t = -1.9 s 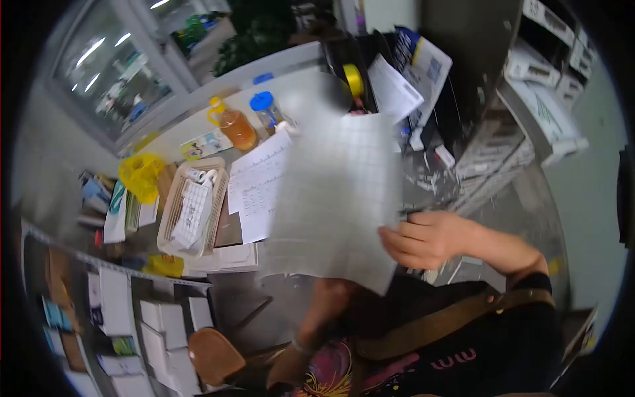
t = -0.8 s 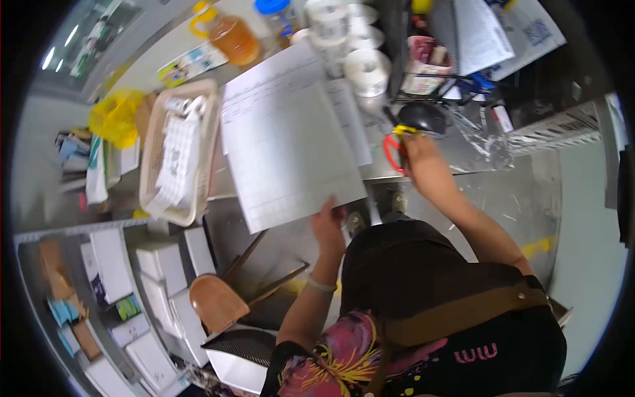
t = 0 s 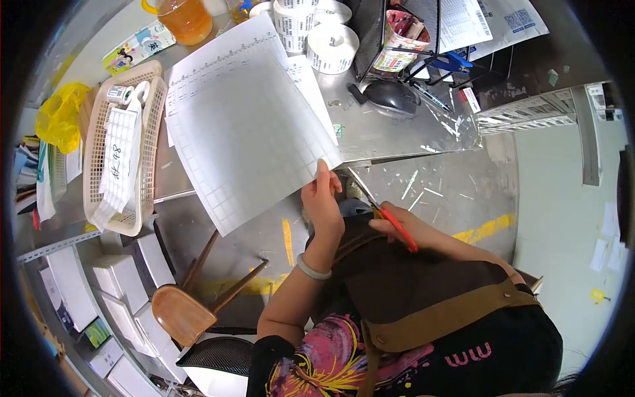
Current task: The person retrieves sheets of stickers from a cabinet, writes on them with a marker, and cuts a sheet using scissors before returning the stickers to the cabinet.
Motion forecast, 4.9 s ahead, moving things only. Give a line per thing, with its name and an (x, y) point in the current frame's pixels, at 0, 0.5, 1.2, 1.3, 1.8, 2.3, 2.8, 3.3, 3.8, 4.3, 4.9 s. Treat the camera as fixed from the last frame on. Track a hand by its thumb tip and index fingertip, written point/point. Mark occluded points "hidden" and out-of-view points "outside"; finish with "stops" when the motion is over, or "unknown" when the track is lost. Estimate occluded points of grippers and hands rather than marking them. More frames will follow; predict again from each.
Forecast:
large gridded sticker sheet: (253, 144) (260, 150) (258, 151) (258, 151) (254, 152) (255, 156) (260, 160) (252, 163) (253, 170) (254, 171) (256, 178)
red and yellow scissors: (385, 213) (365, 209) (363, 209) (363, 208) (362, 208) (360, 206) (357, 199) (349, 195) (349, 193) (349, 190) (347, 181)
left hand: (321, 165)/(333, 173) (330, 173)/(344, 172) (328, 174)/(343, 174) (328, 173)/(344, 173) (322, 174)/(338, 177) (325, 174)/(336, 184) (329, 182)/(338, 195) (327, 182)/(336, 198) (332, 190)/(340, 201) (334, 194)/(339, 203) (339, 199)/(338, 200)
right hand: (369, 222)/(376, 219) (354, 206)/(355, 222) (352, 204)/(355, 219) (353, 205)/(353, 219) (351, 207)/(359, 221) (349, 200)/(356, 219) (346, 191)/(345, 210) (340, 187)/(348, 211) (338, 185)/(344, 208) (338, 183)/(347, 205) (332, 175)/(341, 194)

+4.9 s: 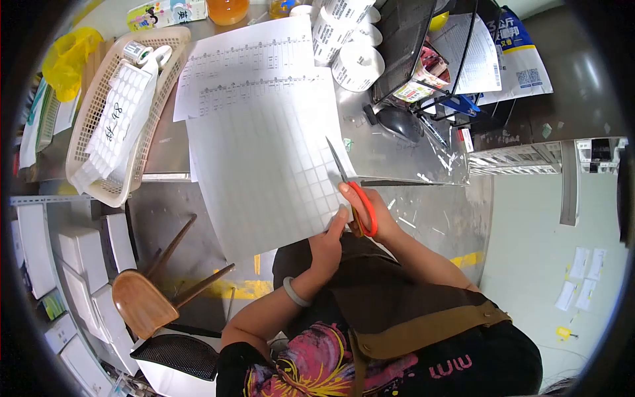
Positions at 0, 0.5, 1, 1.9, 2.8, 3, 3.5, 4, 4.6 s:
large gridded sticker sheet: (263, 174) (267, 177) (265, 177) (270, 181) (254, 160) (247, 161) (252, 143) (251, 151) (262, 142)
red and yellow scissors: (353, 194) (350, 185) (347, 176) (344, 153) (363, 126) (390, 155) stops
narrow strip of stickers: hidden hidden hidden hidden (346, 172) (346, 172) (346, 172) (536, 177) (574, 177)
left hand: (342, 209)/(341, 210) (342, 215)/(342, 212) (344, 221)/(342, 214) (348, 228)/(344, 219) (329, 199)/(330, 214) (323, 196)/(325, 211) (299, 205)/(308, 209) (265, 197)/(277, 204) (276, 199)/(282, 200)
right hand: (341, 185)/(342, 206) (339, 175)/(337, 196) (334, 166)/(338, 191) (329, 139)/(332, 168) (353, 127)/(367, 137) (385, 155)/(401, 150) (365, 204)/(377, 176) (579, 227)/(576, 223) (592, 200)/(584, 202)

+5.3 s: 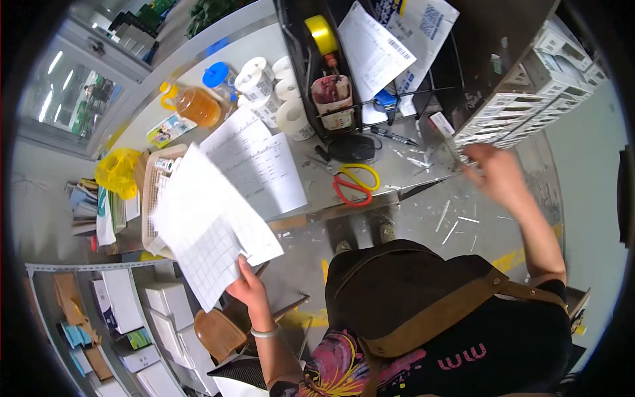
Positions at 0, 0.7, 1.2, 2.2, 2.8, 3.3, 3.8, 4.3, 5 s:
large gridded sticker sheet: (208, 223) (259, 241) (284, 212) (267, 212) (263, 213) (268, 214) (270, 212) (269, 211) (212, 209)
black marker: (394, 136) (407, 160) (278, 205) (277, 184) (275, 184) (284, 197) (287, 198) (289, 194) (277, 196)
left hand: (242, 261)/(239, 256) (215, 251)/(215, 246) (252, 236)/(257, 243) (251, 236)/(235, 220) (252, 237)/(244, 223) (251, 236)/(244, 224) (249, 236)/(242, 223) (248, 234)/(241, 222) (195, 251)/(184, 240)
right hand: (470, 171)/(470, 150) (407, 173)/(414, 163) (271, 223)/(274, 198) (265, 192)/(265, 195) (263, 193)/(263, 196) (269, 208)/(269, 200) (271, 209)/(276, 206) (272, 206)/(276, 205) (263, 204)/(265, 194)

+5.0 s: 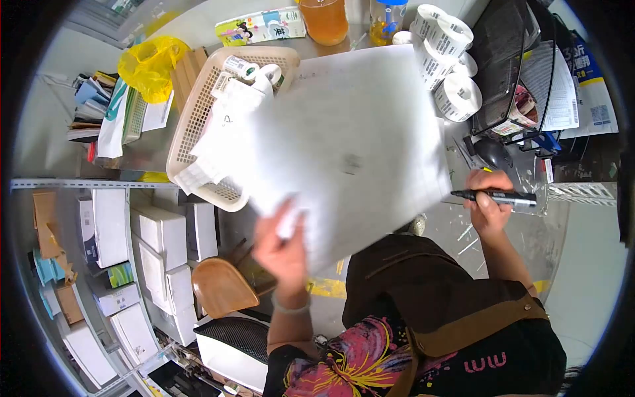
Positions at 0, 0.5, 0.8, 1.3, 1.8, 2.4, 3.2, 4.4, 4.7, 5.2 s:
large gridded sticker sheet: (342, 159) (157, 146) (162, 167) (162, 168) (207, 175) (197, 175) (197, 175) hidden hidden hidden
black marker: (496, 198) (376, 181) (267, 77) (264, 21) (257, 65) (385, 101) (428, 202) (615, 245) (620, 225) hidden
sticker sheets marked 48: (220, 134) (220, 134) (232, 132) (218, 75) (202, 110) (220, 128) (220, 128) hidden hidden hidden
left hand: (297, 216)/(286, 197) (158, 202)/(151, 191) (161, 221)/(153, 210) (154, 219)/(147, 209) (179, 184)/(172, 174) (451, 343)/(497, 273) outside (517, 259)/(520, 257) (595, 253)/(600, 250) unknown
right hand: (480, 200)/(479, 186) (368, 197)/(358, 178) (257, 94)/(265, 68) (250, 25)/(250, 9) (243, 79)/(247, 56) (367, 108)/(375, 96) (406, 209)/(412, 194) unknown

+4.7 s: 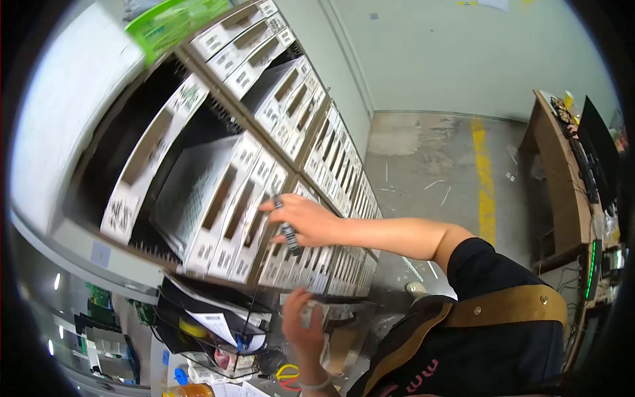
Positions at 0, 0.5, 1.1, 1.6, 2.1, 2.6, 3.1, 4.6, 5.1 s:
black marker: (285, 226) (318, 96) (386, 54) (356, 73) (350, 79) (346, 86) (347, 82) (341, 40) (352, 38)
white cabinet drawer: (256, 223) (265, 166) (265, 166) hidden hidden hidden hidden hidden hidden
white cabinet drawer: (306, 117) (303, 105) (339, 85) (337, 96) (338, 95) (335, 101) (335, 101) (343, 118) (343, 118)
green-printed sticker sheet: hidden hidden (327, 81) (327, 81) (324, 82) (322, 84) (327, 78) (338, 66) (338, 67)
left hand: (316, 307)/(310, 297) (320, 188)/(316, 175) (340, 111)/(332, 95) (337, 120)/(329, 111) (339, 119)/(335, 112) (340, 128)/(335, 118) (332, 114)/(325, 112) (302, 66)/(295, 65) (294, 68)/(287, 67)
right hand: (276, 237)/(273, 218) (305, 97)/(311, 92) (373, 66)/(376, 53) (358, 89)/(352, 77) (364, 95)/(348, 81) (360, 102)/(344, 88) (358, 98)/(346, 84) (332, 52)/(330, 38) (348, 46)/(344, 35)

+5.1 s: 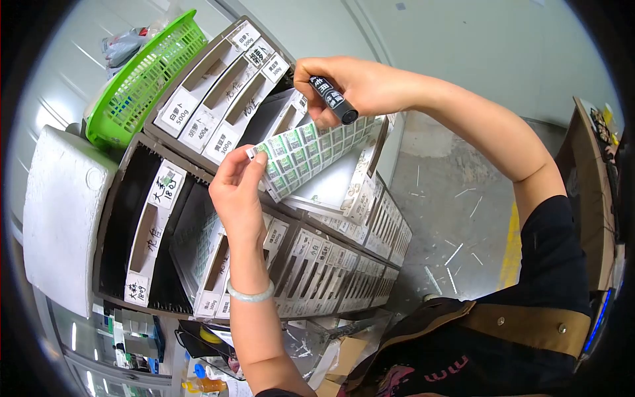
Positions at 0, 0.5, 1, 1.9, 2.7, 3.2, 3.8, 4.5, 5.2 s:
black marker: (330, 97) (341, 100) (352, 87) (364, 171) outside outside outside stops
white cabinet drawer: (339, 177) (339, 177) (339, 177) (307, 167) hidden hidden hidden hidden hidden
green-printed sticker sheet: (310, 152) (309, 153) (312, 149) (231, 353) outside outside outside stops
left hand: (259, 153)/(255, 146) (255, 157)/(251, 150) (248, 159)/(246, 153) (215, 362)/(205, 359) outside outside outside stops
right hand: (326, 111)/(316, 98) (333, 117)/(328, 97) (343, 108)/(338, 89) (343, 167)/(336, 153) outside outside outside stops

